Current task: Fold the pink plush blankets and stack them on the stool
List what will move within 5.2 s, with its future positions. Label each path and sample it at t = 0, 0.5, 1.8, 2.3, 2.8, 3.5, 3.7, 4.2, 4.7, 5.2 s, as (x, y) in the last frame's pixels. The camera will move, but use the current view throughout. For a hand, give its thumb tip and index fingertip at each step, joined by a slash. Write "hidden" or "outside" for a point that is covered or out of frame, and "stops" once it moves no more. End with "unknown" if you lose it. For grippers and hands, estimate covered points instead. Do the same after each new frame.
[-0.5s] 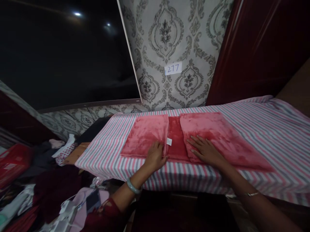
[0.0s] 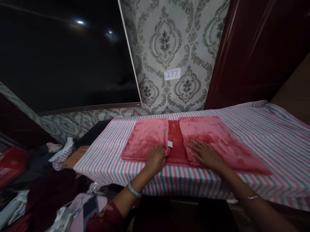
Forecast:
pink plush blanket: (180, 140) (180, 141) (180, 141) (183, 140) (198, 140) (199, 144) (201, 143) (203, 148) (201, 141) (202, 125)
left hand: (164, 157)/(167, 154) (164, 162)/(169, 153) (142, 130)/(141, 123) unknown
right hand: (191, 153)/(186, 144) (168, 139)/(166, 128) (140, 146)/(143, 127) (150, 141)/(149, 123) (210, 135)/(225, 123) (227, 145)/(229, 133) (244, 144)/(244, 134) (245, 152)/(246, 147) (244, 149)/(241, 148) (263, 134)/(261, 118)

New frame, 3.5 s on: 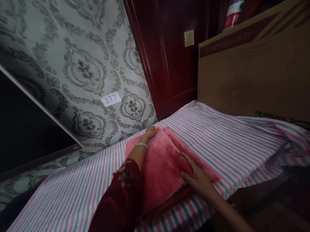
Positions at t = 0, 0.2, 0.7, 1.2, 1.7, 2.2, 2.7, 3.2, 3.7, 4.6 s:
pink plush blanket: (166, 168) (167, 165) (171, 168) (165, 164) (149, 160) (118, 155) (136, 185) (137, 186) (138, 185) (142, 191)
left hand: (158, 131)/(157, 132) (161, 125)/(161, 126) (168, 132)/(165, 131) (158, 122)/(155, 121) (70, 138)/(76, 126) (22, 177)/(25, 165) outside outside (87, 228)/(85, 217) (84, 203)/(92, 202)
right hand: (181, 170)/(179, 151) (192, 164)/(189, 149) (198, 167)/(199, 157) (195, 167)/(195, 163) (190, 172)/(185, 145) (137, 135)/(127, 116) (173, 206)/(163, 205) (179, 199)/(179, 178) (161, 192)/(161, 179) (155, 176)/(152, 177)

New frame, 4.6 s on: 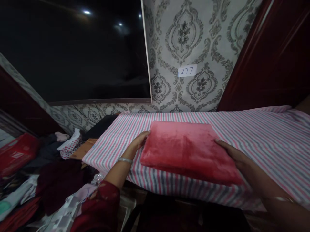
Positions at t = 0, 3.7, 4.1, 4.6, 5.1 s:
right hand: (210, 143)/(204, 143) (209, 150)/(209, 140) (216, 152)/(213, 148) (216, 162)/(219, 152) (208, 133)/(207, 124)

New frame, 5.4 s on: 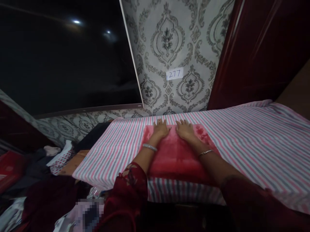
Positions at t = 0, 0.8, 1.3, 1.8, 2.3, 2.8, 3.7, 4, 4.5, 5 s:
left hand: (170, 128)/(165, 122) (169, 132)/(166, 128) (159, 129)/(155, 128) (156, 130)/(154, 128) (156, 129)/(153, 127) (177, 160)/(173, 147) (161, 163)/(158, 150) (158, 164)/(157, 152) (152, 175)/(152, 157) (136, 166)/(146, 156)
right hand: (177, 126)/(176, 122) (177, 132)/(177, 129) (185, 129)/(187, 128) (187, 130)/(187, 128) (186, 129)/(187, 127) (180, 154)/(178, 144) (198, 168)/(194, 155) (201, 172)/(197, 157) (208, 182)/(205, 163) (217, 179)/(208, 164)

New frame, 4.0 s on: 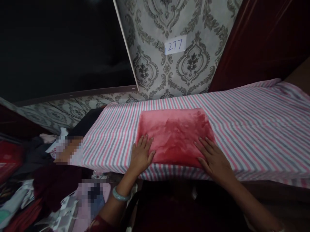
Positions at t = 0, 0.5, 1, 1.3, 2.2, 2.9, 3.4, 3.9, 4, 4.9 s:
left hand: (154, 151)/(153, 139) (148, 161)/(148, 143) (132, 153)/(141, 143) (132, 128)/(139, 120) (147, 110)/(147, 107) (169, 121)/(165, 115) (159, 118)/(155, 114) (152, 119)/(149, 115) (153, 119)/(149, 115) (171, 153)/(169, 137)
right hand: (197, 156)/(193, 142) (203, 165)/(202, 148) (212, 162)/(205, 150) (221, 149)/(218, 134) (189, 105)/(189, 100) (172, 118)/(171, 115) (184, 114)/(185, 111) (187, 115)/(188, 112) (187, 115)/(188, 112) (179, 147)/(178, 135)

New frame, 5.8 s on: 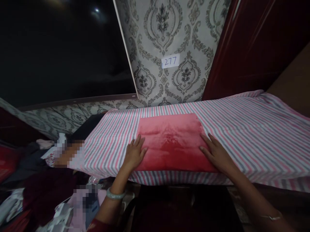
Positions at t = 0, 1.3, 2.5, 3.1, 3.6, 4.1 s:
left hand: (146, 148)/(145, 139) (136, 141)/(136, 136) (138, 150)/(135, 148) (138, 151)/(138, 149) (137, 150)/(135, 152) (141, 138)/(135, 145)
right hand: (200, 146)/(199, 136) (210, 139)/(205, 133) (209, 149)/(205, 146) (210, 154)/(206, 154) (213, 155)/(213, 156) (201, 143)/(200, 144)

